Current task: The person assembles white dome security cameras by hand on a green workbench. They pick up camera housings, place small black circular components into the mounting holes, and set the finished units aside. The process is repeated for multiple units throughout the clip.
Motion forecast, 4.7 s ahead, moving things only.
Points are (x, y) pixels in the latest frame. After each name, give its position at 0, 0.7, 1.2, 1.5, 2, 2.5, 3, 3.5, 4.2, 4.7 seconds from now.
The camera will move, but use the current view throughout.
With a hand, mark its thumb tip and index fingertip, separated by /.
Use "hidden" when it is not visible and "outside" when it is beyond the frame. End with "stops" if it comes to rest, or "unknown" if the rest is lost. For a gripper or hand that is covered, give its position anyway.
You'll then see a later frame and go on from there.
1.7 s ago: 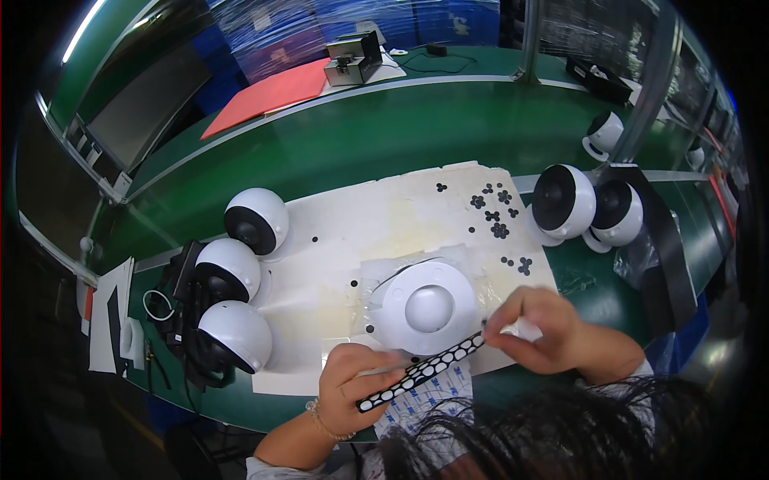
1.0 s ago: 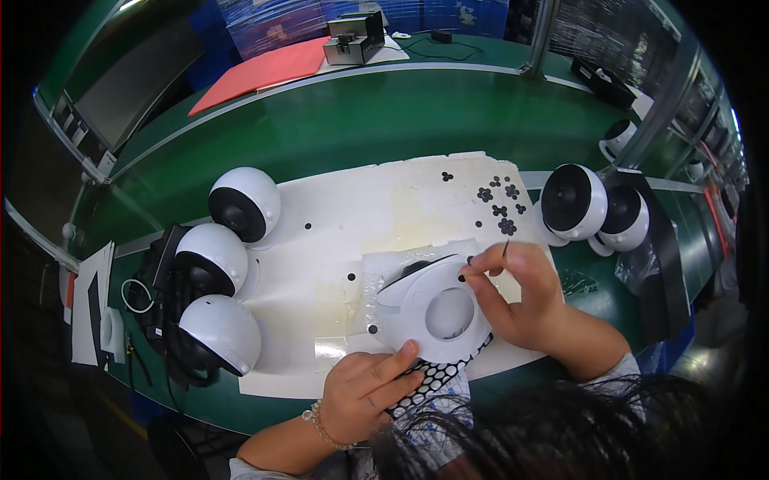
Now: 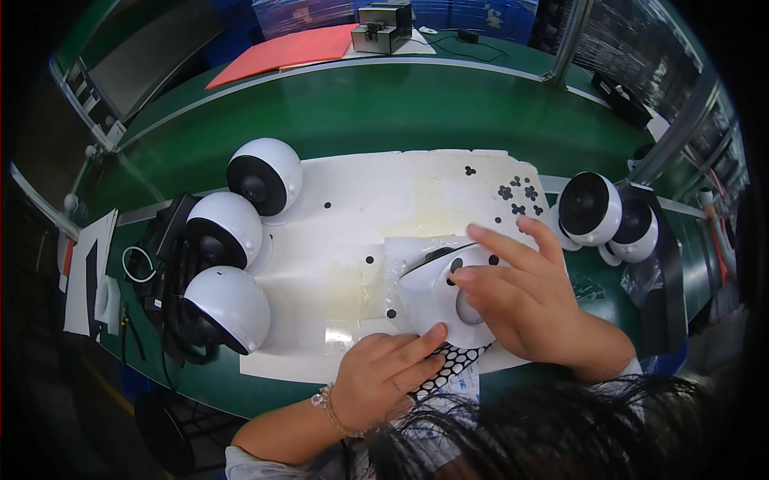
white dome camera: (447, 294) (452, 295) (462, 294) (469, 292) (474, 291) (477, 292) (488, 245) (522, 122) (641, 153) (641, 153)
white dome camera: (589, 210) (589, 210) (589, 210) (589, 210) (589, 210) (589, 210) (589, 210) (589, 210) (525, 251) (471, 287)
black adhesive pad sheet: (449, 364) (444, 365) (444, 366) (447, 366) (446, 365) (449, 361) (457, 358) (461, 358) (472, 378) (445, 351)
small black round pad: (452, 280) (470, 339) (467, 335) (467, 335) (467, 335) (467, 335) hidden hidden hidden hidden
left hand: (412, 381)/(437, 358) (422, 369)/(436, 357) (423, 371)/(438, 354) (426, 369)/(436, 354) (419, 376)/(432, 360) (417, 373)/(428, 358) (424, 374)/(434, 359) (422, 384)/(442, 354) (416, 401)/(466, 377) (422, 366)/(416, 353)
right hand: (478, 302)/(466, 280) (476, 338)/(480, 335) (485, 361)/(487, 350) (500, 345)/(506, 342) (508, 322)/(510, 312) (502, 310)/(488, 292) (530, 236)/(515, 226) (496, 170)/(499, 160) (551, 234)/(544, 212) (498, 360)/(512, 316)

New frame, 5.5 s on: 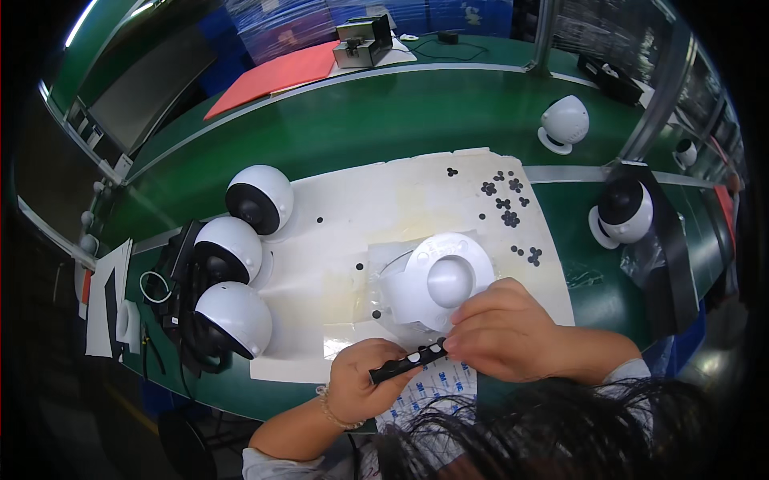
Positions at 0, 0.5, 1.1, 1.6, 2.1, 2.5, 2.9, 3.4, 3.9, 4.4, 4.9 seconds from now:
black adhesive pad sheet: (418, 358) (413, 372) (442, 354) (445, 359) (439, 363) (437, 363) (438, 362) (438, 359) (436, 362) (429, 367) (425, 371)
small black round pad: hidden hidden hidden (475, 208) (472, 216) (455, 278) (438, 282) stops
small black round pad: hidden hidden hidden (494, 198) (491, 210) (465, 231) (442, 235) (460, 299) (458, 335) (456, 329) (456, 329)
left hand: (415, 368)/(404, 362) (416, 374)/(416, 361) (416, 378)/(422, 359) (419, 379)/(422, 360) (420, 379)/(417, 359) (415, 377)/(419, 357) stops
right hand: (462, 361)/(447, 351) (453, 387)/(429, 388) (458, 402)/(442, 396) (491, 263)/(492, 202) (488, 265)/(486, 215) (469, 281)/(464, 231) (452, 289)/(444, 235) (479, 308)/(474, 300) (465, 336)/(464, 331) (452, 368)/(441, 345) (455, 386)/(454, 381)

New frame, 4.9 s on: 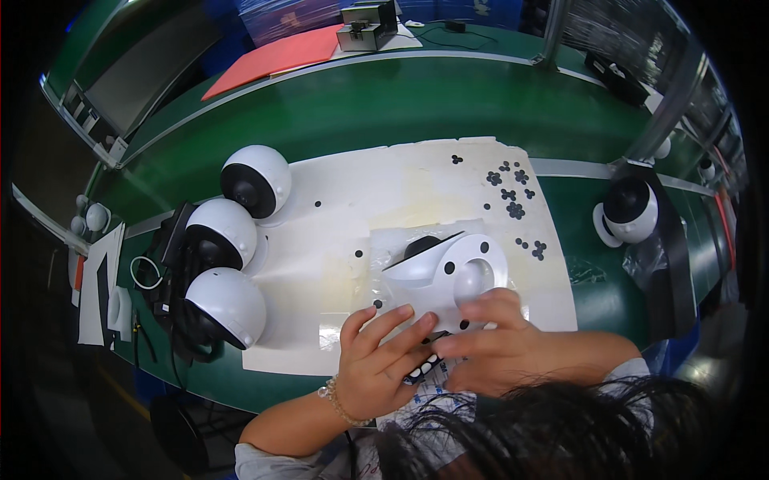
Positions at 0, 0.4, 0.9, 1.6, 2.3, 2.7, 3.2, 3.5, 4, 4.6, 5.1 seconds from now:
white dome camera: (445, 280) (452, 278) (453, 278) (505, 127) (639, 127) stops
white dome camera: (628, 211) (628, 211) (628, 211) (628, 211) (635, 213) (517, 230) (440, 273) stops
black adhesive pad sheet: (425, 365) (433, 354) (432, 355) (453, 351) (462, 353) (460, 366) (432, 340) (421, 349) (428, 349) (422, 352) (436, 354)
left hand: (415, 364)/(424, 347) (411, 364)/(421, 349) (410, 363)/(421, 347) (423, 376)/(426, 357) (420, 381)/(451, 345) (408, 389)/(445, 366) (404, 360)/(403, 345) (402, 361)/(406, 346) (411, 360)/(408, 352) (415, 365)/(413, 354) (417, 370)/(416, 351)
right hand: (458, 382)/(457, 377) (501, 306)/(501, 299) (504, 315)/(501, 298) (519, 152)/(513, 141) (590, 240)/(604, 220) (551, 202)/(542, 173) (483, 338)/(484, 303) (474, 344)/(467, 337) (476, 358)/(467, 357) (469, 363)/(455, 367) (454, 404)/(440, 390)

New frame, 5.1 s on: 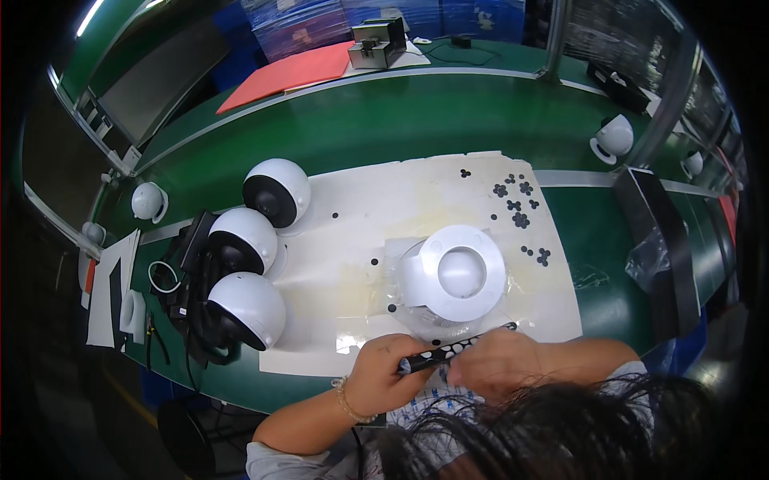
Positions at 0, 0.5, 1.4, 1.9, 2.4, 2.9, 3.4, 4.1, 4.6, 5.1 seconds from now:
small black round pad: hidden (479, 216) (485, 218) (451, 274) (451, 267) stops
small black round pad: hidden (497, 189) (519, 227) (453, 237) (472, 327) (467, 329) (463, 322) stops
left hand: (431, 368)/(430, 350) (433, 383)/(429, 357) (437, 383)/(432, 358) (432, 365)/(436, 358) (422, 370)/(435, 353) (421, 367)/(435, 353) stops
right hand: (466, 400)/(453, 382) (503, 255)/(493, 191) (502, 268)/(497, 231) (463, 276)/(450, 241) (479, 329)/(477, 319) (473, 330)/(473, 324) (477, 335)/(472, 319) (476, 373)/(479, 360) (506, 312)/(507, 307) (499, 311)/(501, 305)

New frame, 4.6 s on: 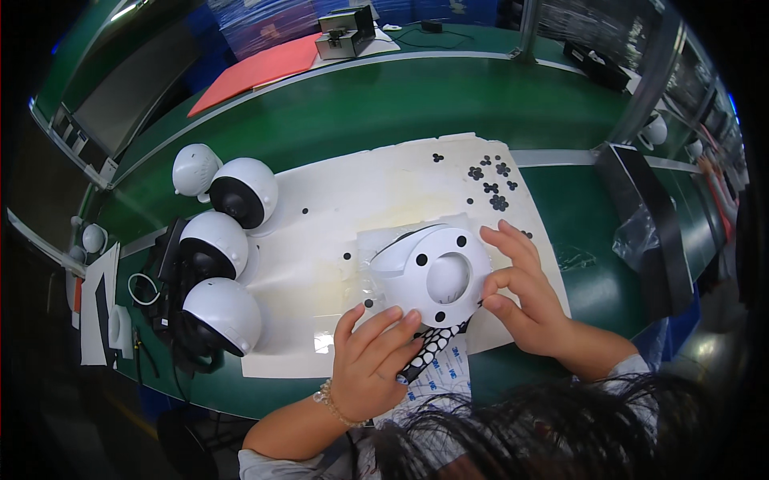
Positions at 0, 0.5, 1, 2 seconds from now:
white dome camera: (431, 275) (431, 273) (429, 276) (500, 97)
white dome camera: (197, 170) (197, 170) (197, 170) (267, 138)
left hand: (398, 361)/(415, 343) (399, 362)/(413, 344) (395, 365)/(412, 344) (424, 371)/(441, 345)
right hand: (486, 302)/(487, 297) (479, 302)/(481, 295) (476, 289)/(463, 270) (291, 183)/(287, 178)

